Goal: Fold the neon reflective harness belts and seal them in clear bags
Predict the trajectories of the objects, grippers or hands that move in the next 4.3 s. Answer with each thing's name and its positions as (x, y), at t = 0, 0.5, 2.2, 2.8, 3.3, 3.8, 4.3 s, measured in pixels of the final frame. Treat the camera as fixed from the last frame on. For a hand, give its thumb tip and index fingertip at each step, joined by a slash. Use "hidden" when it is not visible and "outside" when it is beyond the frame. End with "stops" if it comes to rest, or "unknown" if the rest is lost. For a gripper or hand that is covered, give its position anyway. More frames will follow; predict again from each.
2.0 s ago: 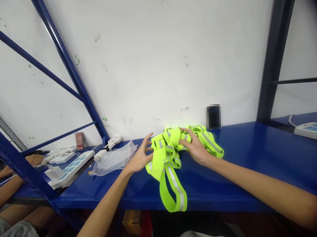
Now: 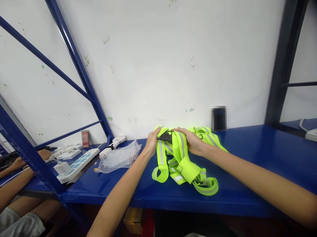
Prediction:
neon reflective harness belt: (177, 160) (175, 152) (176, 151) (174, 149) (174, 153) (176, 153) (177, 154)
left hand: (161, 127)/(165, 132) (159, 132)/(158, 132) (175, 137)/(174, 129) (167, 134)/(163, 128) (159, 130)/(164, 135) (169, 135)/(167, 127) (170, 135)/(165, 123)
right hand: (177, 127)/(171, 130) (179, 141)/(170, 130) (189, 122)/(183, 119) (183, 128)/(181, 126) unknown

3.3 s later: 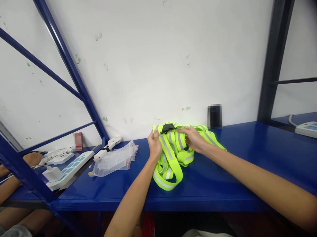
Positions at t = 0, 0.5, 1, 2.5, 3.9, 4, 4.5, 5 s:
neon reflective harness belt: (172, 153) (173, 153) (175, 153) (170, 157) (177, 155) (177, 155) (176, 163) (177, 165)
left hand: (156, 130)/(161, 134) (166, 135)/(164, 126) (167, 134)/(161, 122) (166, 130)/(162, 128) (162, 115)/(147, 98) (163, 120)/(154, 109) (175, 137)/(173, 131) (175, 139)/(173, 133)

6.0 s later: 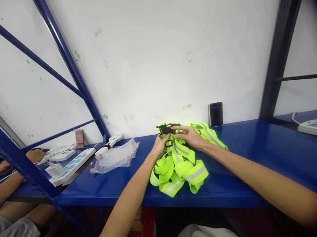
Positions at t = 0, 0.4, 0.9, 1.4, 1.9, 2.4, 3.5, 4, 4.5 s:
neon reflective harness belt: (176, 161) (177, 161) (178, 162) (177, 164) (179, 162) (180, 162) (177, 151) (186, 144) (180, 142)
left hand: (172, 133)/(171, 129) (171, 135)/(171, 132) (177, 139)/(175, 133) (171, 137)/(169, 133) (164, 132)/(170, 133) (171, 134)/(171, 132) (172, 136)/(170, 131) (173, 144)/(182, 141) (163, 146)/(163, 147)
right hand: (175, 136)/(171, 129) (176, 133)/(176, 127) (180, 134)/(176, 128) (173, 136)/(173, 122) (175, 134)/(175, 124) (178, 134)/(176, 130) (174, 140)/(173, 136) (189, 118)/(188, 107) (204, 125)/(188, 121)

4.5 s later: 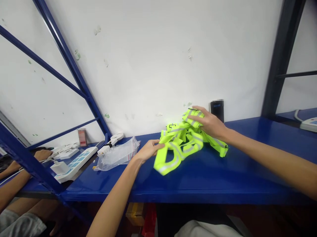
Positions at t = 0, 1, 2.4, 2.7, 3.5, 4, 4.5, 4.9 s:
neon reflective harness belt: (180, 140) (176, 139) (174, 144) (174, 143) (176, 144) (179, 150) (167, 157) (165, 174)
left hand: (163, 144)/(164, 144) (173, 136)/(176, 134) (172, 135)/(169, 130) (172, 136)/(169, 130) (179, 140)/(177, 132) (180, 150)/(180, 140) (164, 161)/(169, 165) (175, 180)/(168, 160)
right hand: (204, 123)/(188, 119) (187, 120)/(177, 108) (176, 134)/(179, 121) (176, 133)/(175, 129) (175, 133)/(176, 122) (179, 129)/(180, 123) (188, 146)/(177, 148) (193, 168)/(178, 161)

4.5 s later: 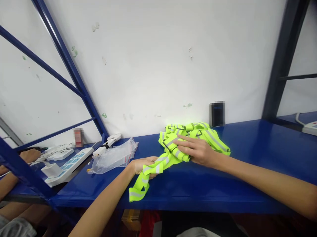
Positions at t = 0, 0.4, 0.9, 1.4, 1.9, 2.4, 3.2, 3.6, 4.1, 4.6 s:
neon reflective harness belt: (166, 160) (163, 179) (164, 179) (164, 179) (160, 180) (159, 181) (157, 181) (163, 187) stops
left hand: (163, 164)/(168, 169) (174, 186)/(167, 163) (147, 202)/(159, 188) (157, 187)/(155, 194) (144, 174)/(152, 187) (138, 193)/(148, 187) (140, 175)/(136, 203) (147, 196)/(145, 181) (144, 191)/(148, 189) (140, 196)/(136, 179)
right hand: (188, 149)/(176, 151) (194, 172)/(178, 165) (184, 174)/(180, 173) (181, 177)/(177, 177) (175, 172)/(174, 173) (177, 174)/(167, 160) (179, 171)/(167, 161) stops

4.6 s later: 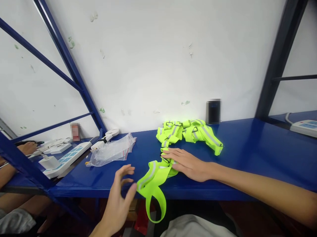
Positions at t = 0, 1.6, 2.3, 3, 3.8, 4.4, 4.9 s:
neon reflective harness belt: (157, 178) (167, 155) (170, 156) (170, 154) (167, 149) (164, 150) (167, 161)
left hand: (137, 186)/(133, 171) (161, 139)/(160, 149) (171, 169)/(167, 153) (172, 163)/(172, 158) (171, 152)/(166, 145) (169, 152)/(160, 138) (170, 168)/(160, 143)
right hand: (173, 164)/(162, 156) (168, 151)/(166, 155) (170, 151)/(163, 151) (171, 150)/(167, 152) (170, 145)/(167, 142) (170, 146)/(170, 142) (165, 164)/(157, 156)

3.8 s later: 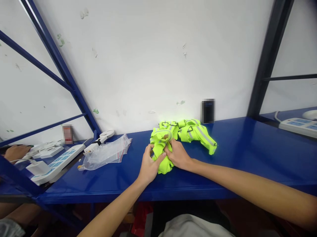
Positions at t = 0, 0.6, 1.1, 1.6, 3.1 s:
neon reflective harness belt: (162, 151) (159, 152) (162, 163) (161, 158) (170, 136)
left hand: (166, 153)/(161, 147) (164, 154)/(155, 140) (165, 170)/(155, 145) (163, 160)/(157, 147) unknown
right hand: (165, 146)/(163, 143) (165, 148)/(165, 144) (160, 167)/(152, 158) (163, 169)/(155, 151) (166, 137)/(171, 126)

